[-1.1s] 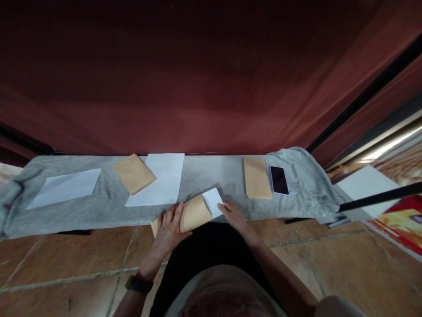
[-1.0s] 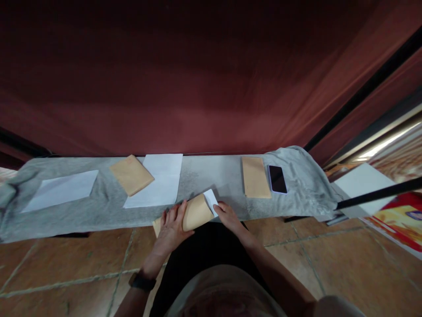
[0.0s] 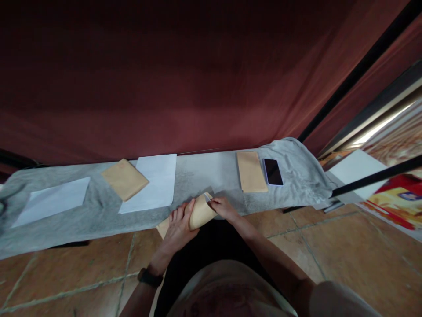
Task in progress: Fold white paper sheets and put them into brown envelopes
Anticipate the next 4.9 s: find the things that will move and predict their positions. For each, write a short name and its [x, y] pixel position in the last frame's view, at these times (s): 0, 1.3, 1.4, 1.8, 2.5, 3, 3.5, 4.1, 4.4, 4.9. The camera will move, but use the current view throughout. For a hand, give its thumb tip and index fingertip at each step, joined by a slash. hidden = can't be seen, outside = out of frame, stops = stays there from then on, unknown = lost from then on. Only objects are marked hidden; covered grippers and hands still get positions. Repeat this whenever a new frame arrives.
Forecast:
brown envelope: [187, 217] [196, 187] [200, 181] [202, 182] [201, 185] stops
left hand: [194, 226]/[193, 200] [186, 206]/[169, 192] [181, 203]/[167, 195] [202, 197]/[198, 191] [207, 185]/[205, 175] [212, 183]/[212, 174] [212, 205]/[214, 192] [206, 212]/[211, 203] [205, 211]/[210, 203] [203, 210]/[209, 202]
right hand: [209, 203]/[210, 209] [217, 197]/[217, 196] [216, 198]/[217, 195] [214, 203]/[214, 200] [215, 203]/[209, 200] [215, 204]/[209, 199] [219, 197]/[211, 192] [203, 180]/[200, 170] [205, 189]/[202, 179] [210, 208]/[204, 199]

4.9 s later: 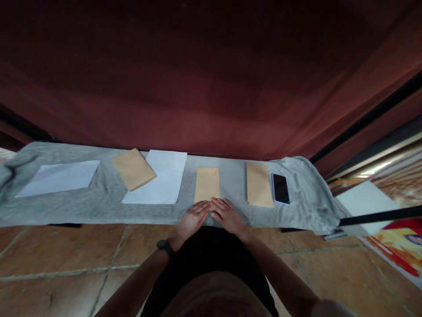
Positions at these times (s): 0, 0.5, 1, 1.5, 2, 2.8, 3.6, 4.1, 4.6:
left hand: [207, 215]/[213, 207] [204, 211]/[210, 206] [207, 208]/[212, 198] [217, 192]/[217, 181] [210, 188]/[208, 178] [210, 227]/[211, 209] [209, 225]/[210, 209] [209, 224]/[210, 209] [202, 220]/[206, 207]
right hand: [213, 214]/[209, 204] [217, 209]/[211, 207] [210, 223]/[209, 210] [210, 223]/[209, 209] [209, 222]/[208, 210] [216, 221]/[214, 208] [207, 193]/[206, 182] [211, 188]/[214, 177] [204, 218]/[207, 204]

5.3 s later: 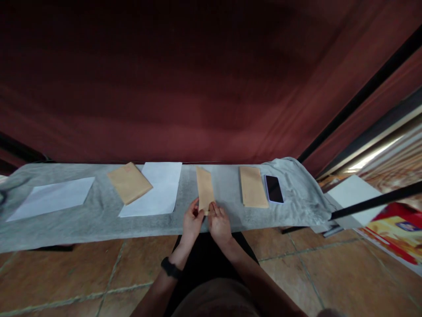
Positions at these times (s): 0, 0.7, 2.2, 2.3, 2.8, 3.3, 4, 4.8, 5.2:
left hand: [205, 208]/[200, 198] [198, 211]/[198, 200] [217, 202]/[218, 192] [218, 206]/[220, 195] [218, 230]/[221, 213] [219, 233]/[221, 217] [215, 233]/[215, 214] [210, 216]/[209, 203] [215, 192]/[214, 183]
right hand: [210, 215]/[208, 206] [209, 217]/[206, 220] [221, 220]/[215, 212] [221, 220]/[215, 211] [220, 214]/[215, 207] [209, 196]/[207, 188] [213, 196]/[215, 187] [213, 220]/[213, 207] [212, 220]/[212, 207]

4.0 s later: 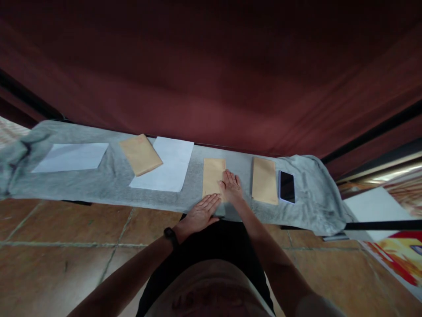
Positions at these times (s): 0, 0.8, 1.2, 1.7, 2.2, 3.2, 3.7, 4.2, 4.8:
brown envelope: [214, 180] [215, 179] [214, 179] [215, 178] [216, 179] [261, 168] [265, 179] stops
left hand: [219, 219]/[221, 201] [216, 202]/[217, 189] [224, 179]/[224, 169] [219, 201]/[223, 190] [212, 213]/[214, 199] [212, 213]/[215, 198] [211, 213]/[214, 199] [211, 214]/[214, 200] [199, 204]/[200, 192]
right hand: [222, 183]/[224, 173] [219, 206]/[220, 194] [217, 206]/[219, 193] [225, 211]/[223, 200] [228, 203]/[227, 196] [269, 188]/[271, 193] [274, 196]/[277, 198] [272, 196]/[278, 199] [271, 198]/[278, 200]

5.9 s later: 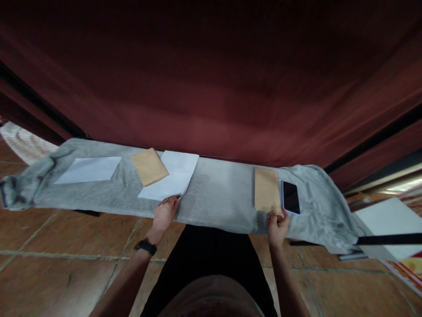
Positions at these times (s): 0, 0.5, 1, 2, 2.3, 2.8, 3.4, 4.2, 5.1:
white paper sheet: [173, 175] [186, 186] [201, 188] [206, 193] [214, 193] [215, 188] stops
left hand: [176, 201]/[177, 200] [197, 215]/[208, 210] [217, 222]/[223, 221] [224, 224]/[228, 223] [233, 226]/[237, 225] [209, 216]/[216, 210] [212, 189]/[215, 179] [211, 171]/[206, 163] [212, 203]/[210, 189]
right hand: [274, 213]/[281, 209] [257, 212]/[257, 207] [224, 203]/[222, 204] [231, 202]/[229, 201] [236, 202]/[234, 201] [238, 199]/[235, 197] [214, 186]/[212, 179] [224, 172]/[229, 166] [214, 202]/[216, 190]

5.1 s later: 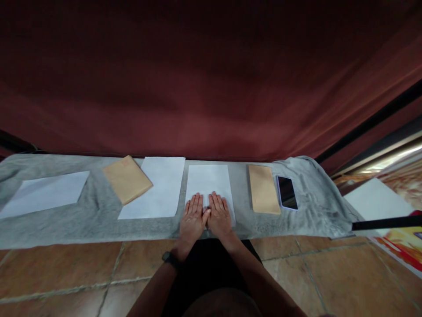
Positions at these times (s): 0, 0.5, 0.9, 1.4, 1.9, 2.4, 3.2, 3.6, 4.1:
left hand: [207, 212]/[203, 197] [201, 215]/[195, 200] [211, 224]/[215, 208] [202, 224]/[198, 208] [215, 212]/[213, 199] [209, 206]/[202, 193] [206, 208]/[198, 195] stops
right hand: [209, 210]/[209, 197] [225, 210]/[229, 197] [209, 219]/[208, 206] [225, 218]/[228, 204] [215, 212]/[213, 200] [219, 206]/[222, 194] [211, 210]/[210, 199] [216, 200]/[218, 189] [205, 193]/[201, 185]

